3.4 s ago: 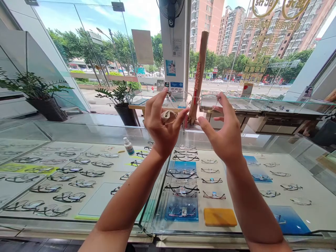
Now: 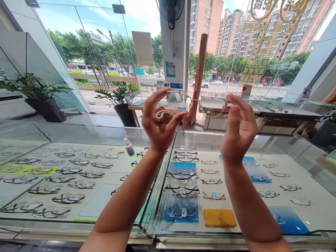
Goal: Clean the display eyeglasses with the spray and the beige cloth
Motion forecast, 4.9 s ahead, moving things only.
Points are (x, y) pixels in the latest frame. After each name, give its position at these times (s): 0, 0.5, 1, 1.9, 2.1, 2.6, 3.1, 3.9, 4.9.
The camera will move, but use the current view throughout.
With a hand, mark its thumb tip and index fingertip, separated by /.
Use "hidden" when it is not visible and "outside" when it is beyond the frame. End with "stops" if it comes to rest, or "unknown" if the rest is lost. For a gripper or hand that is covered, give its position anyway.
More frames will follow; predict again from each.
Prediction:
thin metal-frame eyeglasses: (198, 100) (198, 104) (198, 106) (201, 109) (199, 116) (200, 118) (199, 120) (196, 107) (190, 151)
beige cloth: (166, 115) (171, 117) (171, 120) (175, 119) (181, 122) (183, 124) (182, 125) (177, 123) (182, 151)
left hand: (189, 113)/(167, 88) (193, 115)/(176, 96) (191, 117)/(172, 98) (195, 118)/(181, 95) (197, 123)/(193, 103) (203, 128)/(197, 107) (203, 131)/(195, 109) (198, 120)/(192, 127) (184, 154)/(185, 156)
right hand: (234, 109)/(227, 97) (226, 103)/(220, 105) (226, 104)/(221, 103) (226, 107)/(219, 103) (212, 117)/(210, 118) (210, 122)/(209, 127) (208, 125)/(208, 130) (204, 116)/(200, 118) (216, 140)/(225, 150)

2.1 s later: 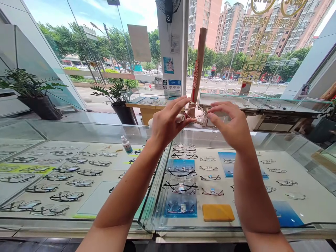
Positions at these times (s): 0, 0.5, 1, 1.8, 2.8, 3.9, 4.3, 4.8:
thin metal-frame eyeglasses: (197, 112) (198, 115) (197, 116) (194, 104) (189, 148) (189, 148) (189, 148) hidden
black-frame eyeglasses: hidden hidden hidden hidden (188, 156) (188, 156) (189, 156) (192, 145)
beige cloth: (178, 119) (181, 120) (179, 122) (175, 120) (180, 148) (159, 159) (161, 158) (175, 160)
left hand: (195, 119)/(191, 99) (201, 125)/(195, 103) (201, 128)/(193, 105) (196, 116)/(190, 124) (182, 152)/(183, 153) (183, 154)/(183, 156) (183, 154)/(183, 157) (191, 144)/(189, 146)
right hand: (210, 114)/(209, 114) (208, 119)/(207, 124) (206, 121)/(206, 126) (202, 112)/(198, 115) (214, 137)/(223, 147) (211, 140)/(220, 148) (209, 141)/(219, 149) (208, 137)/(216, 148)

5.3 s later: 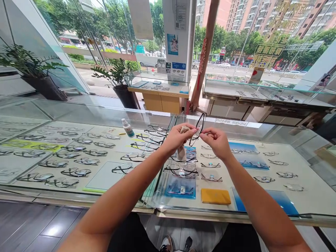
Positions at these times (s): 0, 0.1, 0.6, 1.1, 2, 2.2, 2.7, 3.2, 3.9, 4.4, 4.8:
black-frame eyeglasses: (197, 129) (198, 129) (195, 129) (194, 129) (199, 132) (198, 131) (192, 126) (192, 124) (208, 128) stops
beige cloth: (182, 147) (181, 147) (180, 146) (179, 147) (181, 150) (181, 150) (181, 146) (180, 145) (180, 157) stops
left hand: (199, 130)/(195, 132) (200, 131)/(196, 132) (198, 129)/(193, 131) (194, 130)/(191, 132) (199, 133)/(195, 136) (199, 132)/(195, 135) (193, 126)/(190, 129) (192, 126)/(190, 127) (188, 138)/(189, 133) (159, 121)/(160, 119) (138, 123)/(126, 113)
right hand: (200, 135)/(201, 136) (200, 135)/(201, 137) (206, 130)/(207, 132) (216, 126)/(218, 121) (201, 137)/(205, 125) (203, 137)/(205, 124) (200, 135)/(202, 132) (197, 137)/(198, 130) (202, 134)/(200, 128) stops

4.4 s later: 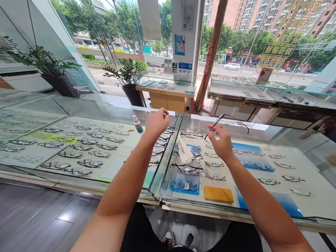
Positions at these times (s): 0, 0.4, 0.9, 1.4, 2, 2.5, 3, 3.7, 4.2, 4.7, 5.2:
black-frame eyeglasses: (215, 126) (215, 126) (215, 127) (217, 124) (215, 126) (211, 130) (207, 134) (214, 129) stops
small spray bottle: (138, 125) (136, 122) (135, 120) (156, 109) (198, 123) (188, 121) (194, 128) (196, 128) (192, 128) (140, 112) (139, 124)
left hand: (167, 118)/(167, 116) (147, 120)/(136, 110) (153, 124)/(144, 122) (161, 110)/(162, 106) (194, 119)/(197, 111) (183, 106)/(192, 120) (197, 121)/(195, 130) (201, 127)/(196, 136) (195, 120)/(193, 129) (150, 120)/(145, 116) (149, 124)/(141, 121)
right hand: (208, 131)/(206, 127) (208, 132)/(206, 128) (208, 132)/(206, 129) (211, 130)/(208, 127) (211, 128)/(205, 130) (208, 131)/(201, 135) (204, 135)/(196, 141) (212, 126)/(204, 130) (213, 126)/(205, 128) stops

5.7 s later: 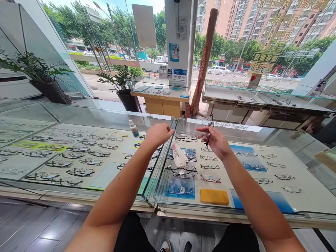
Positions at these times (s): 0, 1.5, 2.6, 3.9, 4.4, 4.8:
black-frame eyeglasses: (209, 132) (205, 130) (206, 130) (184, 121) (181, 118) (189, 121)
beige cloth: (180, 155) (190, 148) (192, 148) (185, 139) (181, 138) (183, 141)
left hand: (172, 129)/(167, 132) (195, 129)/(191, 134) (200, 132)/(203, 139) (189, 122)/(186, 125) (185, 118)/(180, 123) (193, 125)/(187, 129)
right hand: (208, 127)/(201, 130) (204, 131)/(198, 134) (204, 130)/(200, 133) (188, 144)/(190, 150) (188, 149)/(189, 152) (202, 134)/(201, 141)

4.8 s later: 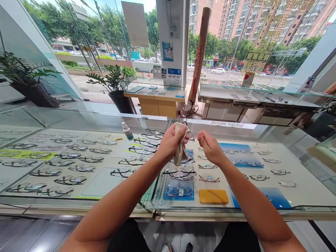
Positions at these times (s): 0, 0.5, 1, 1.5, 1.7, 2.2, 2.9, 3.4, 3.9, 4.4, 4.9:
black-frame eyeglasses: (185, 122) (192, 125) (191, 126) (192, 122) (193, 123) (195, 125) (200, 133) (200, 134) (198, 135) (208, 130) (194, 134)
beige cloth: (180, 143) (182, 146) (180, 146) (185, 146) (182, 143) (184, 147) (188, 150) (188, 153) (187, 154) (189, 147) (183, 143)
left hand: (189, 126)/(184, 131) (194, 130)/(187, 136) (189, 124)/(183, 135) (193, 131)/(191, 133) (194, 130)/(187, 134) (193, 132)/(193, 135) (199, 138)/(201, 139) (198, 136)/(201, 140) (199, 137)/(199, 141) (191, 130)/(192, 136) (181, 120)/(185, 125)
right hand: (198, 134)/(198, 142) (198, 134)/(197, 138) (196, 136)/(200, 144) (201, 134)/(201, 142) (203, 132)/(206, 146) (203, 129)/(206, 143) (198, 135)/(194, 138) (199, 134)/(193, 136) (197, 135)/(193, 137) (207, 128)/(201, 132) (197, 135)/(192, 142)

